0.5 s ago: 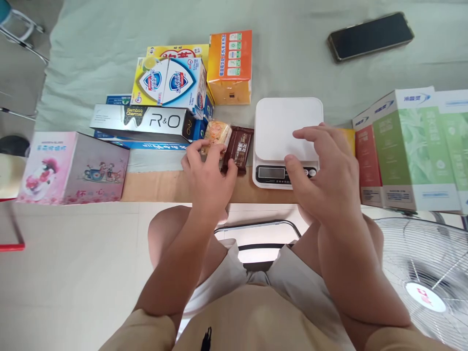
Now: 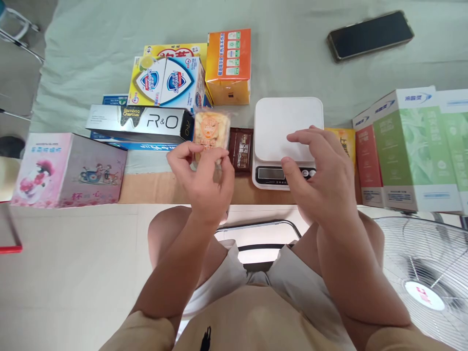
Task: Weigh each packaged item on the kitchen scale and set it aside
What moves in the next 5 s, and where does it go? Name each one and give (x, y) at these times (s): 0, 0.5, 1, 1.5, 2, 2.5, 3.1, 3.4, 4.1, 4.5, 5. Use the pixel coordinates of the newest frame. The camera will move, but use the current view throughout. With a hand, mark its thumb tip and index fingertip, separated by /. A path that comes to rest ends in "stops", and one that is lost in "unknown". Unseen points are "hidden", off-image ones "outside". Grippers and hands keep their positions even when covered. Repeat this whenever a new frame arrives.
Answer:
yellow snack packet: (342, 142) (342, 142) (342, 142) (327, 145) (310, 146) (303, 159) stops
white kitchen scale: (289, 141) (289, 141) (269, 140) (260, 140) stops
pastry in clear wrapper: (211, 131) (279, 132) (255, 132) (245, 133) (248, 132) (288, 138) (320, 134) (318, 138) stops
brown wrapped snack bar: (241, 150) (241, 150) (241, 150) (241, 150) (241, 150) (241, 150) (241, 150) (241, 150) (218, 149) (213, 163) (246, 143)
left hand: (224, 158)/(231, 154) (288, 163)/(281, 136) (260, 157)/(242, 133) (252, 158)/(235, 130) (250, 155)/(236, 130) (290, 169)/(276, 140) (290, 179)/(289, 149) (290, 179)/(287, 150) (221, 167)/(225, 160) (212, 182)/(207, 181) (237, 169)/(233, 162)
right hand: (285, 160)/(284, 141) (297, 157)/(297, 135) (287, 159)/(289, 130) (317, 153)/(318, 128) (320, 153)/(316, 126) (292, 159)/(299, 126) (321, 141)/(331, 117) (319, 147)/(324, 114) (335, 163)/(330, 131) (310, 171)/(300, 149) (307, 164)/(297, 155)

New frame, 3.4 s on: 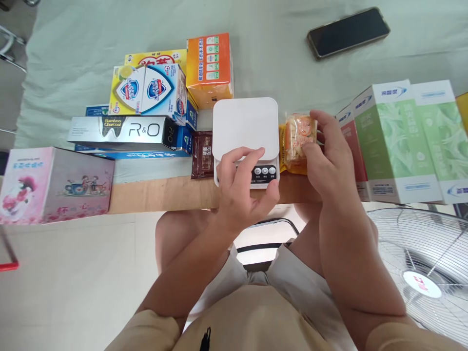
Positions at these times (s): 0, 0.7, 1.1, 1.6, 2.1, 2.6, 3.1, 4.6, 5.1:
brown wrapped snack bar: (203, 154) (204, 154) (200, 168) (228, 148) (253, 141) (300, 202) (311, 187) (305, 189) (305, 189)
left hand: (273, 180)/(267, 152) (209, 172)/(213, 164) (201, 187)/(196, 187) (222, 174)/(216, 167) (245, 161)/(238, 140) (277, 209)/(282, 201) (280, 210)/(285, 205) (181, 85)/(206, 81) (169, 78)/(202, 83)
right hand: (304, 146)/(306, 113) (311, 163)/(301, 133) (286, 173)/(275, 152) (283, 167)/(273, 158) (303, 151)/(297, 142) (317, 196)/(327, 177) (330, 205)/(331, 192) (213, 95)/(199, 46) (218, 94)/(198, 45)

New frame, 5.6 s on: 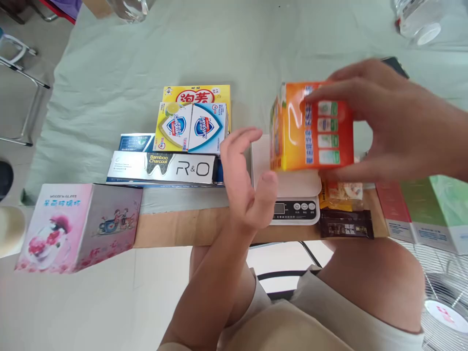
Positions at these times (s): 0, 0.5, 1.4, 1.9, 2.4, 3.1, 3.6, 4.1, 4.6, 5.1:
pastry in clear wrapper: (345, 189) (345, 189) (345, 189) (345, 189) (345, 189) (356, 178) (346, 181) (341, 182) (338, 184) (356, 189)
orange box: (313, 127) (293, 158) (287, 159) (400, 153) (462, 151) (394, 161) (390, 165) (384, 167) (370, 168) (382, 169)
left hand: (270, 166)/(263, 134) (281, 159)/(271, 125) unknown
right hand: (313, 171)/(295, 98) (298, 190)/(277, 137) (274, 196)/(250, 142) (356, 192)/(319, 110) (404, 186)/(409, 107) (369, 187)/(353, 134) (370, 200)/(348, 131) (373, 199)/(352, 139) (344, 173)/(346, 151) (385, 199)/(370, 143)

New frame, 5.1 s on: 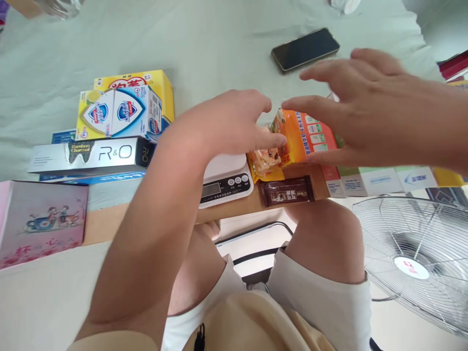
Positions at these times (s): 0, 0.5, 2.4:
silver R&O toothpaste box: (91, 155) (91, 155) (190, 147)
left hand: (270, 130)/(262, 115) (285, 223)/(277, 217) unknown
right hand: (294, 159)/(287, 110) (290, 222)/(291, 195) (207, 157)/(186, 130)

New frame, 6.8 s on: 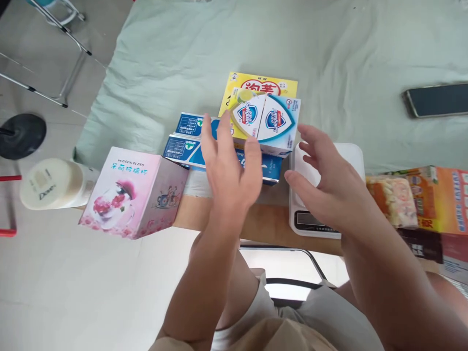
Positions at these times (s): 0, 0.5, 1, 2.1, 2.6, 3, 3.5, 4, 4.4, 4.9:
blue and white soap box: (279, 124) (290, 129) (308, 136) (339, 169) (389, 207) (443, 116) (422, 140) (432, 152) stops
left hand: (258, 141)/(237, 115) (313, 169)/(300, 143) (364, 213)/(334, 149) (368, 195)/(346, 169) (382, 190)/(351, 163) (431, 115)/(427, 99) (416, 138)/(406, 132) outside/(466, 113) (267, 142)/(270, 141) (241, 132)/(246, 127)
right hand: (287, 173)/(292, 128) (289, 175)/(288, 142) (302, 176)/(316, 142) (323, 196)/(330, 171) (417, 236)/(422, 210) outside outside outside (365, 222)/(357, 189) (242, 176)/(227, 139)

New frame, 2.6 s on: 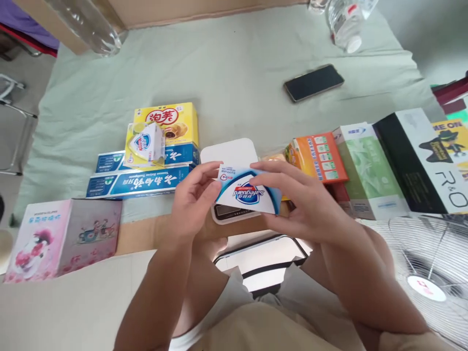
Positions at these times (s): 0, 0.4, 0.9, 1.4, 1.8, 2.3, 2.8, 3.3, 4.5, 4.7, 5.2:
blue and white soap box: (248, 189) (276, 111) (303, 123) (309, 130) (309, 130) (309, 130) (309, 130) (309, 130) (309, 130) (309, 130) hidden
yellow and white soap box: (145, 143) (145, 143) (145, 143) (145, 143) (145, 143) (142, 148) (215, 158) (232, 167) (301, 105) (318, 103) (323, 115)
left hand: (220, 182)/(220, 164) (262, 114)/(257, 104) (294, 124)/(292, 119) (290, 109)/(288, 105) (140, 170)/(143, 169) (114, 170)/(140, 159) (214, 191)/(223, 177) (228, 179)/(215, 162) (293, 134)/(294, 94) (311, 126)/(317, 93) (321, 123)/(320, 118)
right hand: (270, 205)/(247, 188) (348, 176)/(341, 146) (336, 166)/(331, 146) (333, 169)/(327, 135) (231, 207)/(224, 183) (147, 199)/(128, 173) (217, 213)/(209, 178) (257, 210)/(241, 187) (323, 181)/(308, 157) (326, 172)/(309, 154) (318, 172)/(301, 158)

